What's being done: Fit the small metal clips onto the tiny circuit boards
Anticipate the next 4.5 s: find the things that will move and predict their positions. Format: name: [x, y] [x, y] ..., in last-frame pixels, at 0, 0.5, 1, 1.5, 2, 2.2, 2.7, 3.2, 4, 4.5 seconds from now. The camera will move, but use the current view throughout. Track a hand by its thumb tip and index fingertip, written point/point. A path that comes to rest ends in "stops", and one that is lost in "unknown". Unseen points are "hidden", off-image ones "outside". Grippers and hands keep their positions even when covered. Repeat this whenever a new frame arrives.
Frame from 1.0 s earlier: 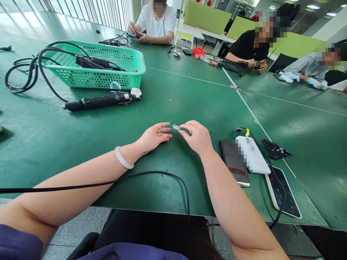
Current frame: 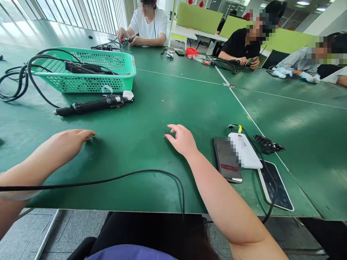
tiny blue circuit board: [91, 138] [84, 142] [118, 133] [148, 127] [156, 132] [159, 135] stops
left hand: [86, 139]/[94, 136] [85, 139]/[91, 136] [125, 134]/[127, 132] [151, 125]/[152, 127] [156, 131]/[158, 128] [158, 134]/[162, 131] [162, 136]/[166, 130] [162, 137]/[165, 131] [161, 143]/[165, 130] [162, 138]/[165, 130]
right hand: [167, 135]/[167, 128] [168, 134]/[168, 127] [167, 134]/[165, 128] [172, 138]/[164, 137] [167, 138]/[165, 141] [166, 131]/[166, 133] [161, 134]/[163, 137] [160, 136]/[161, 137] [163, 134]/[163, 138] [164, 136]/[163, 139]

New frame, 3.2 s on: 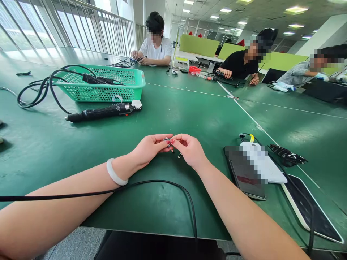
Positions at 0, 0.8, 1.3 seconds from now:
left hand: [173, 141]/[175, 137] [171, 149]/[174, 135] [172, 143]/[174, 135]

